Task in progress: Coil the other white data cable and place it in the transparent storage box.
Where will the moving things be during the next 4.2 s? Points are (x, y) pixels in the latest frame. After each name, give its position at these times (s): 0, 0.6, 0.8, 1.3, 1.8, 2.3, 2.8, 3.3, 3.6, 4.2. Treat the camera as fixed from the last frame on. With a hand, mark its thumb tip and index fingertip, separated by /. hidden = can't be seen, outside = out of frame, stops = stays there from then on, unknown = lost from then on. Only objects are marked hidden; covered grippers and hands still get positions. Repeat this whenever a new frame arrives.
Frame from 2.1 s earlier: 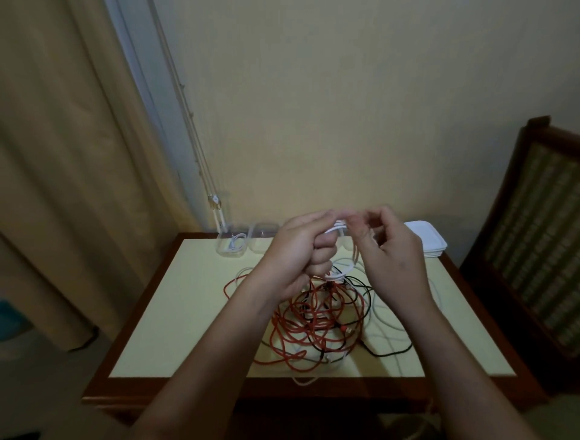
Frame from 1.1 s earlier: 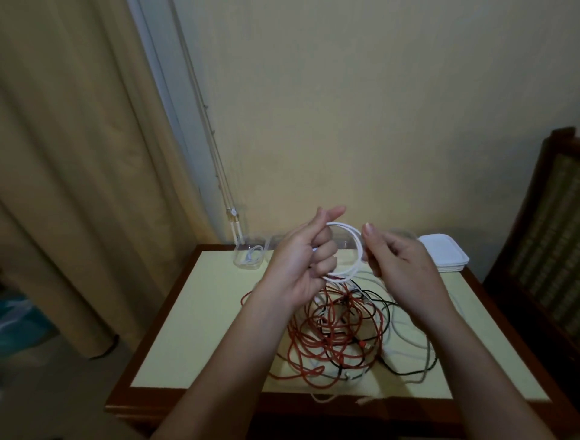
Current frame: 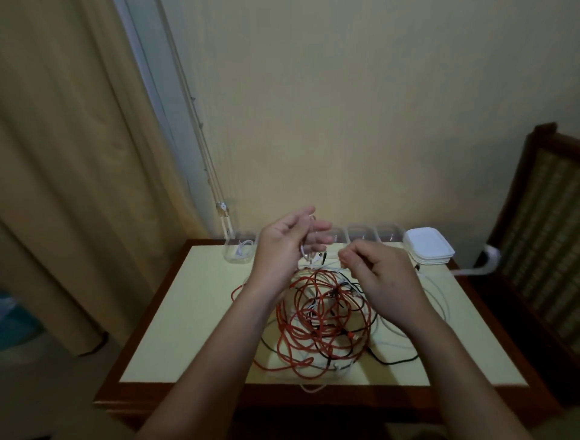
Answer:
thin white data cable: (311, 245) (326, 288) (328, 276) (324, 271) (287, 251) (327, 277) (329, 282) (307, 265) (300, 260) (307, 259)
left hand: (306, 216)/(313, 207) (330, 258)/(348, 257) (325, 237)/(341, 244) (321, 235)/(334, 239) (271, 213)/(284, 214) (309, 243)/(324, 243) (320, 248)/(331, 247) (296, 232)/(309, 231) (281, 225)/(294, 222) (290, 228)/(299, 221)
right hand: (344, 251)/(347, 267) (333, 249)/(335, 265) (342, 242)/(341, 259) (337, 235)/(316, 253) (336, 289)/(336, 297) (362, 268)/(358, 271) (336, 270)/(314, 280) (358, 289)/(352, 288) (388, 275)/(384, 277) (370, 284)/(364, 278)

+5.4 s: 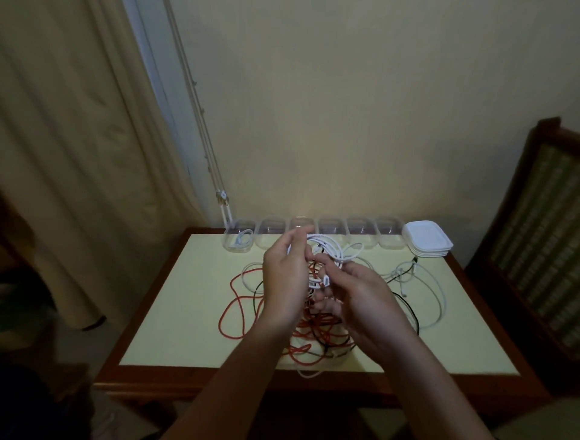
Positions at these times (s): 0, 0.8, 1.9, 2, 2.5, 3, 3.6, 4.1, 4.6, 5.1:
thin white data cable: (324, 259) (305, 254) (319, 246) (319, 246) (320, 244) (318, 243) (326, 264) (321, 265) (301, 263) (317, 245)
left hand: (304, 232)/(319, 231) (297, 227)/(299, 224) (299, 221)/(306, 216) (300, 223)/(308, 218) (301, 223)/(309, 219) (295, 225)/(304, 224) (311, 252)/(324, 250) (315, 229)/(327, 236) (294, 233)/(294, 231) (304, 211)/(310, 209)
right hand: (322, 262)/(311, 260) (346, 275)/(341, 282) (341, 297)/(338, 290) (334, 294)/(335, 287) (354, 263)/(359, 257) (328, 266)/(324, 262) (342, 268)/(336, 256) (327, 271)/(331, 264) (327, 281)/(331, 264) (330, 284)/(330, 286)

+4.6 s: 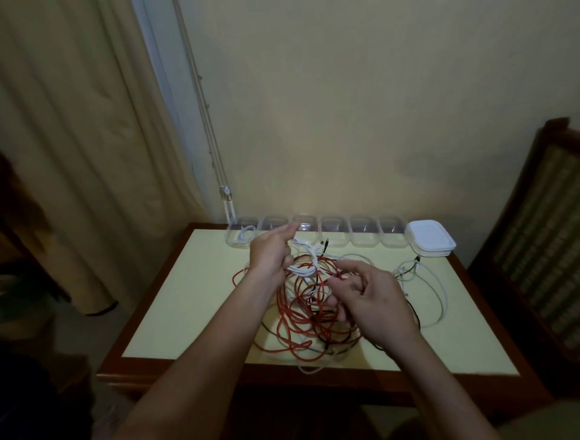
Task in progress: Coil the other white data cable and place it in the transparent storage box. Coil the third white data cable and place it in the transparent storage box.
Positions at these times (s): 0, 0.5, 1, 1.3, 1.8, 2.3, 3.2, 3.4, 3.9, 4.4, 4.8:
thin white data cable: (304, 259) (322, 241) (337, 244) (342, 251) (342, 260) (321, 268) (274, 248) (256, 234) (241, 229) stops
left hand: (297, 229)/(297, 227) (308, 207)/(315, 205) (318, 227)/(323, 228) (327, 239)/(324, 236) (330, 245)/(327, 241) (309, 254)/(315, 260) (224, 294)/(213, 282) (227, 286)/(218, 274) (227, 274)/(216, 264) (223, 274)/(215, 269) (270, 272)/(259, 274)
right hand: (330, 277)/(334, 260) (333, 280)/(333, 282) (344, 259)/(342, 253) (351, 256)/(341, 254) (342, 269)/(339, 262) (337, 278)/(331, 269) (279, 245)/(283, 250) (258, 229)/(263, 233) (242, 226)/(251, 226) (275, 244)/(275, 240) (318, 297)/(325, 294)

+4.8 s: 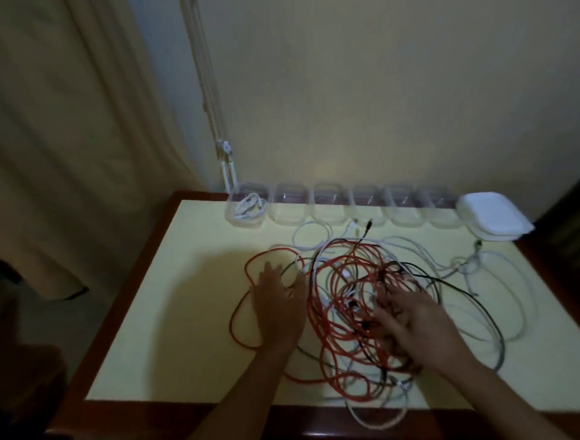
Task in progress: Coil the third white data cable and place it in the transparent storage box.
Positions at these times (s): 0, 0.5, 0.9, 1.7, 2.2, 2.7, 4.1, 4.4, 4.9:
thick white data cable: (306, 249) (322, 247) (417, 92) (481, 171) (453, 170) (557, 155) (573, 202) (538, 194) (471, 182)
left hand: (301, 272)/(281, 270) (320, 249)/(318, 248) (419, 72)/(423, 52) (481, 186)/(451, 161) (427, 202)/(429, 232) (577, 149)/(557, 165) outside (492, 178)/(504, 189) (414, 183)/(420, 149)
right hand: (375, 311)/(380, 303) (383, 345)/(392, 308) (396, 250)/(434, 199) (488, 167)/(465, 179) outside/(575, 190) outside/(579, 207) outside/(564, 239) outside (575, 304)/(571, 301)

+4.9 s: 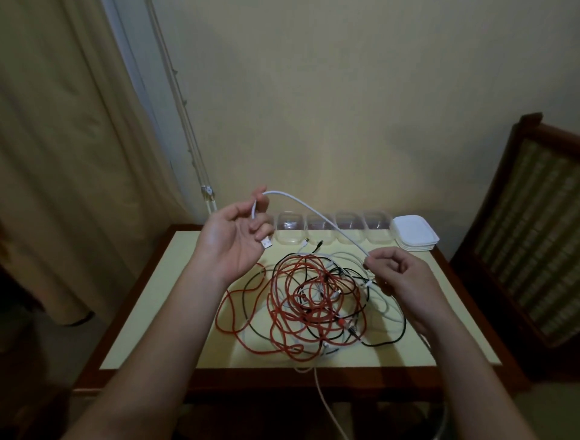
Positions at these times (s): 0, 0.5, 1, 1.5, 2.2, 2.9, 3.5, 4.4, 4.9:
thick white data cable: (304, 204) (315, 270) (323, 259) (325, 263) (277, 234) (330, 257) (326, 261) (279, 233) (247, 223)
left hand: (258, 204)/(270, 190) (293, 216)/(295, 205) (314, 226)/(337, 223) (304, 216)/(327, 223) (251, 213)/(259, 201) (318, 227)/(323, 206) (317, 216)/(341, 220) (252, 196)/(268, 197) (218, 200)/(230, 187)
right hand: (365, 262)/(368, 262) (335, 265)/(336, 276) (346, 234)/(340, 245) (341, 238)/(331, 259) (381, 265)/(390, 289) (367, 252)/(370, 280) (343, 226)/(322, 246) (359, 225)/(363, 244) (356, 245)/(358, 250)

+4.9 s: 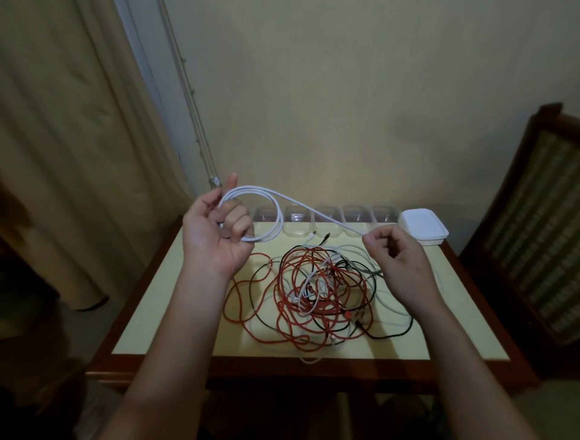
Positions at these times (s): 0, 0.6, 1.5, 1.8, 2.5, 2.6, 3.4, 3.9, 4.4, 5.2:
thick white data cable: (256, 213) (310, 234) (302, 237) (296, 224) (278, 204) (272, 203) (307, 226) (251, 204) (318, 246) (310, 241)
left hand: (227, 189)/(239, 177) (298, 205)/(312, 198) (291, 203)/(307, 203) (275, 188)/(292, 186) (246, 172)/(263, 166) (241, 172)/(255, 166) (288, 191)/(305, 189) (227, 188)/(240, 167) (307, 214)/(316, 202) (294, 205)/(307, 204)
right hand: (365, 237)/(367, 242) (324, 222)/(328, 242) (317, 263)/(320, 285) (326, 235)/(319, 245) (369, 243)/(374, 256) (370, 245)/(375, 257) (347, 220)/(335, 222) (368, 244)/(372, 251) (340, 236)/(343, 254) (365, 237)/(358, 237)

